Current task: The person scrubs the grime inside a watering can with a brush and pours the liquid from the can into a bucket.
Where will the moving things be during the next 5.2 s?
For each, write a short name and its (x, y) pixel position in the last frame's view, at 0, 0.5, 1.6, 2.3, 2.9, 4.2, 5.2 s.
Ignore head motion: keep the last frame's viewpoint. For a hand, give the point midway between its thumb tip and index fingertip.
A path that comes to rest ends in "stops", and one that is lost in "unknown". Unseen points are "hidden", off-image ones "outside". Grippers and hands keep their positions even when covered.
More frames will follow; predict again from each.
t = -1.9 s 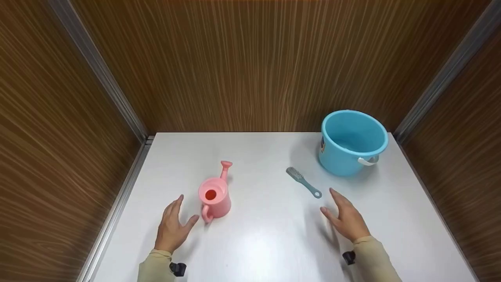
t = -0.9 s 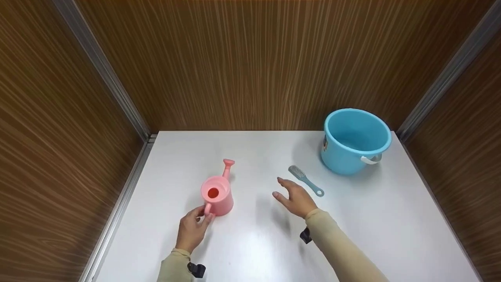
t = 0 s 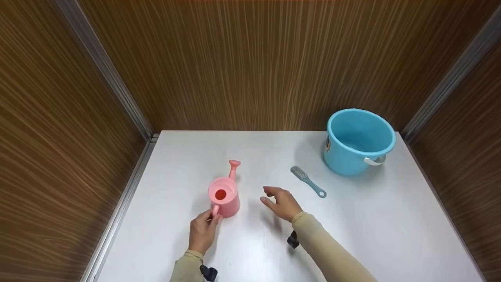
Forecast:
pink watering can: (225, 197) (235, 200) (257, 201) (276, 195) (281, 195) stops
left hand: (224, 211) (230, 212) (247, 208) (263, 197) (268, 194) stops
right hand: (265, 191) (264, 189) (273, 193) (292, 191) (297, 193) (298, 196) (309, 206)

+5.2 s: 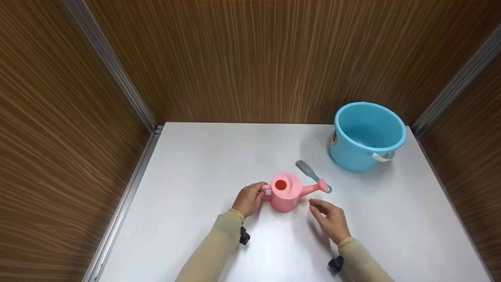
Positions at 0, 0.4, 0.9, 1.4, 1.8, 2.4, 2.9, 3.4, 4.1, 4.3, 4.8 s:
gray-blue scrub brush: (313, 175) (313, 175) (313, 175) (313, 175) (314, 176) (316, 176) (319, 180) (327, 183) (329, 180) (330, 179) (337, 174)
right hand: (314, 201) (337, 196) (340, 185) (331, 183) (328, 184) (332, 185) (337, 191) (343, 192) (345, 190) (345, 190) (358, 182)

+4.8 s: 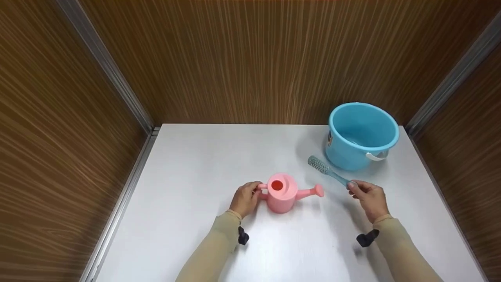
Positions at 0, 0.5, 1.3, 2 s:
gray-blue scrub brush: (331, 173) (341, 167) (319, 172) (309, 179)
right hand: (352, 181) (367, 171) (342, 171) (329, 174)

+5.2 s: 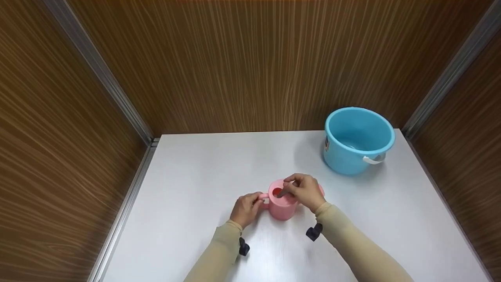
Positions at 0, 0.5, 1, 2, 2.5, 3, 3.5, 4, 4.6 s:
right hand: (288, 182) (297, 176) (289, 184) (299, 178) (289, 183) (290, 183) (298, 177) (295, 180) (291, 184)

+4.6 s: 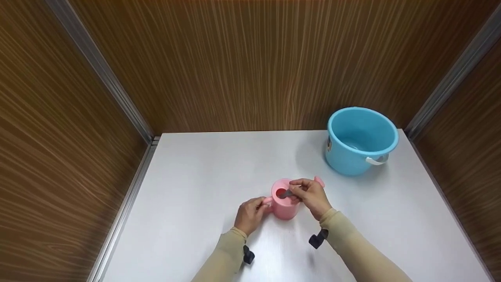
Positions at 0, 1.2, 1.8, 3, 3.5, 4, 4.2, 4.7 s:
left hand: (272, 202) (276, 204) (278, 207) stops
right hand: (294, 184) (298, 183) (295, 184) (299, 183) (294, 186) (295, 186) (296, 187) (304, 185)

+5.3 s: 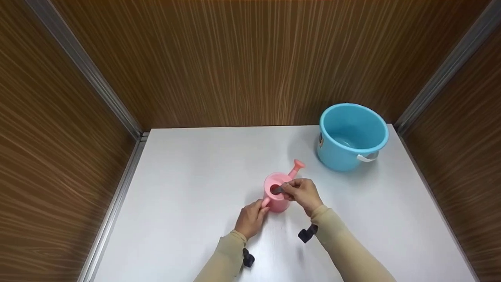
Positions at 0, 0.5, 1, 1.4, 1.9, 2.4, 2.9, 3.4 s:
gray-blue scrub brush: (278, 190) (278, 190) (284, 187) (287, 186) (280, 188) (280, 188) (286, 186) (287, 185)
right hand: (286, 184) (287, 186) (294, 183) (299, 182) (288, 185) (288, 184) (297, 183) (299, 182)

